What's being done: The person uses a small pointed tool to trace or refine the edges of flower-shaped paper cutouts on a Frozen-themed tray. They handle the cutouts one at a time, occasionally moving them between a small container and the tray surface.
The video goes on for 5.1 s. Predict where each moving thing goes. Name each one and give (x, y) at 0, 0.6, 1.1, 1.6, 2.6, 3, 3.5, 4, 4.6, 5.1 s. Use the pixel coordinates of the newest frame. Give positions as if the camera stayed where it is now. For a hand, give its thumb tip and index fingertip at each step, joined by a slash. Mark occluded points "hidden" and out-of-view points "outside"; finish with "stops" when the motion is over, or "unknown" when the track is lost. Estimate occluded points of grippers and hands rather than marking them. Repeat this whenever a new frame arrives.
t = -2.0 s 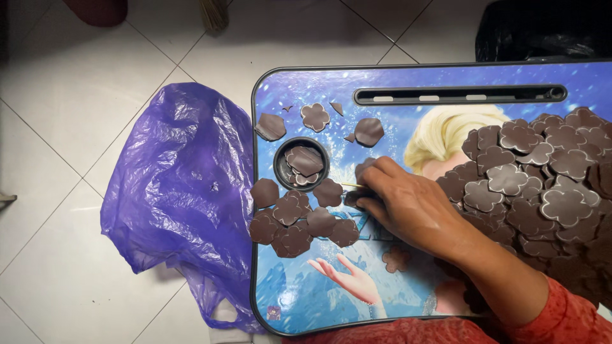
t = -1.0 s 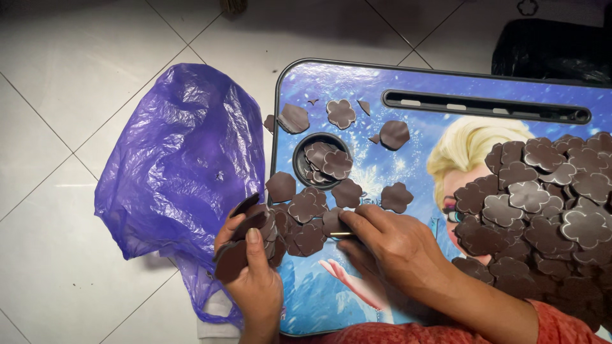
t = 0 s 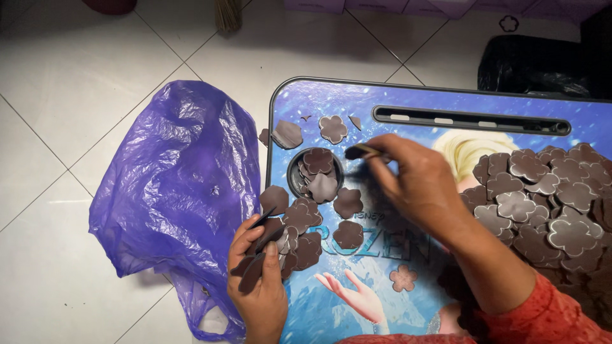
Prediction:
thin pointed tracing tool: (367, 149) (374, 267) (350, 224) (386, 236) (461, 263) (458, 264) (467, 250) (412, 284) (415, 284) (423, 259)
pale pink flower template: (403, 279) (403, 279) (403, 279) (403, 279) (403, 279) (403, 279) (403, 279) (398, 284) (400, 293) (395, 264)
bunch of brown cutouts: (260, 249) (261, 250) (256, 248) (357, 198) (374, 182) (380, 177) stops
brown flower cutout: (348, 234) (348, 234) (345, 228) (443, 248) (448, 275) (445, 277) (453, 252) (398, 260) (388, 263) (388, 265)
brown flower cutout: (358, 152) (342, 172) (342, 172) hidden hidden hidden hidden hidden hidden hidden
left hand: (271, 246)/(260, 229) (272, 247)/(261, 230) (269, 244)/(257, 228) (358, 210)/(359, 180) (399, 224)/(407, 162) (335, 178)/(335, 146) (344, 186)/(355, 150) (378, 249)/(380, 228) (385, 270)/(373, 253) (389, 284)/(376, 255)
right hand: (370, 157)/(368, 146) (385, 267)/(363, 241) (362, 232)/(350, 209) (457, 257)/(448, 243) (469, 275)/(468, 262) (465, 276)/(462, 263) (468, 256)/(469, 240) (410, 296)/(418, 276) (412, 300)/(420, 283) (417, 270)/(414, 255)

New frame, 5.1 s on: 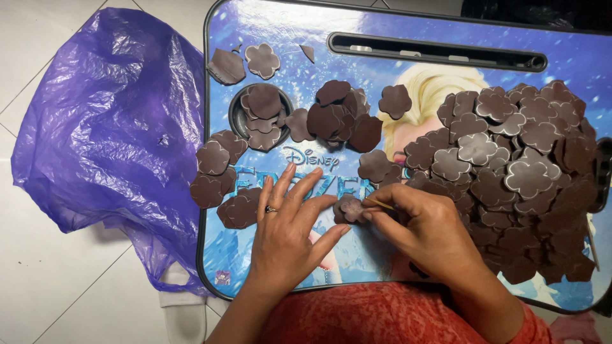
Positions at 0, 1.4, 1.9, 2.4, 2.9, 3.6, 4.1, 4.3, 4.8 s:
thin pointed tracing tool: (380, 204) (358, 212) (376, 212) (364, 215) (365, 214) (386, 207) (368, 218) stops
left hand: (344, 229)/(332, 201) (342, 230)/(332, 202) (340, 226)/(333, 208) (342, 229)/(334, 205) (328, 219)/(326, 205) (336, 222)/(331, 210) stops
right hand: (373, 214)/(371, 200) (356, 216)/(357, 198) (367, 229)/(372, 202) (359, 229)/(358, 203) (358, 229)/(357, 203) (386, 220)/(381, 197) (368, 224)/(362, 202) stops

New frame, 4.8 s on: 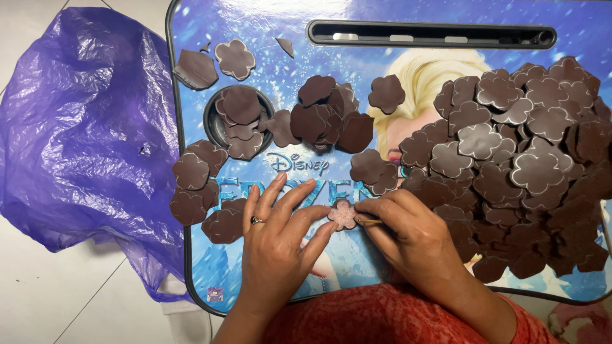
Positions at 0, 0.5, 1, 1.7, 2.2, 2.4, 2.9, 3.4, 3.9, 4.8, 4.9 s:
thin pointed tracing tool: (370, 223) (413, 222) (379, 220) (386, 219) (385, 215) (391, 212) (397, 218) (392, 226) (395, 228) (385, 239) (384, 240)
left hand: (333, 229)/(325, 213) (336, 247)/(343, 218) (337, 250)/(343, 225) (339, 250)/(342, 227) (340, 249)/(340, 224) (339, 247)/(339, 224) (334, 242)/(345, 209) (338, 238)/(351, 205) (341, 224)/(350, 212) stops
right hand: (363, 224)/(361, 206) (397, 218)/(379, 208) (354, 217)/(354, 213) (360, 214)/(360, 210) (362, 209)/(363, 206) (369, 206)/(370, 204) (376, 214)/(379, 211) (371, 223)/(374, 220) (378, 224)/(379, 223) (366, 237)/(366, 231) (365, 237)/(365, 232)

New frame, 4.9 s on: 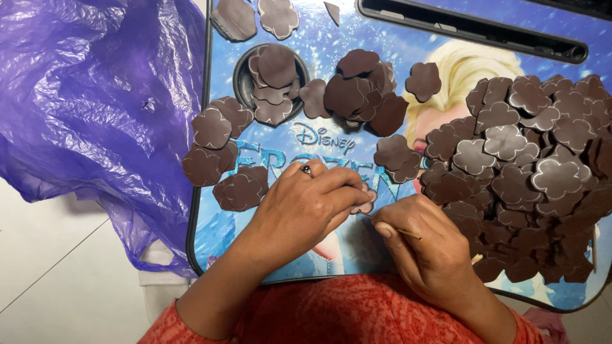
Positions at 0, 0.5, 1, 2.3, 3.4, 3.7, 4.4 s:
thin pointed tracing tool: (400, 229) (395, 234) (402, 230) (390, 231) (411, 206) (408, 205) (401, 204)
brown flower cutout: (363, 204) (363, 205) (363, 203) (360, 197) (358, 198) (356, 194) (355, 194)
left hand: (353, 213)/(369, 198) (352, 215)/(368, 199) (354, 214)/(368, 199) (346, 241)/(341, 238) (349, 240)/(351, 209) stops
right hand: (379, 225)/(382, 219) (374, 230)/(376, 222) (381, 226)/(384, 222) (367, 224)/(369, 216) (391, 197)/(393, 193) (385, 197)/(388, 192) (380, 194)/(382, 192)

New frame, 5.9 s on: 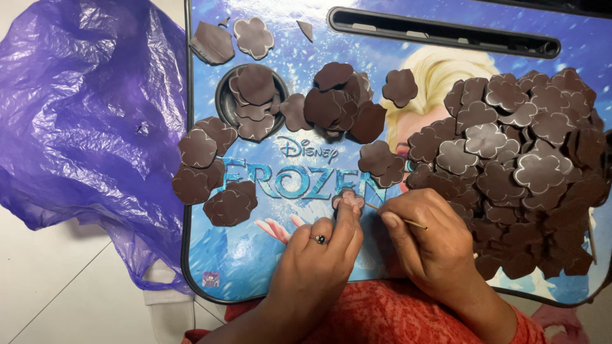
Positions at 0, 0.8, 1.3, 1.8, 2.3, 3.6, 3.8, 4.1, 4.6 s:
thin pointed tracing tool: (402, 218) (418, 255) (346, 207) (406, 231) (398, 229) (365, 206) (357, 199) (365, 195) (368, 201)
pale pink flower template: (348, 203) (346, 204) (295, 178) (307, 186) hidden (340, 211) (334, 209) (338, 208) (339, 206)
brown flower cutout: (346, 204) (349, 208) (337, 204) (381, 221) hidden (386, 164) stops
brown flower cutout: (377, 158) (377, 158) (377, 158) (377, 158) (377, 158) (331, 207) stops
left hand: (341, 238)/(348, 205) (343, 215)/(343, 191) (292, 185)/(293, 170) (299, 195)/(295, 181) (382, 226)/(384, 210) (327, 233)/(312, 198) (330, 229)/(318, 199) (332, 228)/(320, 208) (332, 229)/(319, 209)
right hand: (384, 213)/(388, 210) (422, 258)/(412, 243) (345, 224)/(354, 196) (395, 237)/(401, 218) (392, 228)/(400, 209) (358, 217)/(350, 195) (350, 210)/(343, 190) (354, 205)/(352, 189) (355, 209)/(361, 194)

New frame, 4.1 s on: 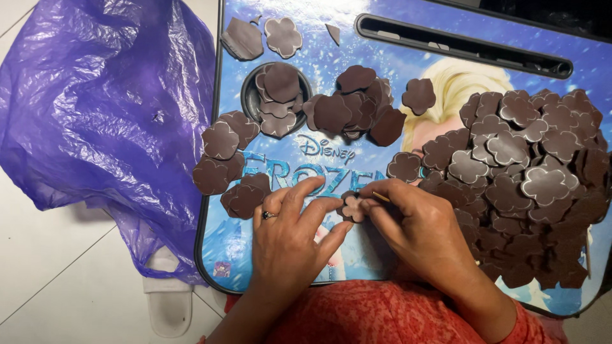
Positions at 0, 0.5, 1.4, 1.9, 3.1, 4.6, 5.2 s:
thin pointed tracing tool: (381, 197) (382, 202) (371, 211) (367, 213) (377, 215) stops
left hand: (346, 227)/(336, 206) (346, 228)/(335, 207) (343, 230)/(332, 205) (337, 220)/(333, 202) (347, 225)/(334, 202) (336, 218)/(331, 205) (336, 219)/(332, 205)
right hand: (370, 205)/(368, 190) (369, 210)/(376, 196) (361, 212)/(365, 198) (361, 214)/(364, 199) (369, 221)/(367, 195) stops

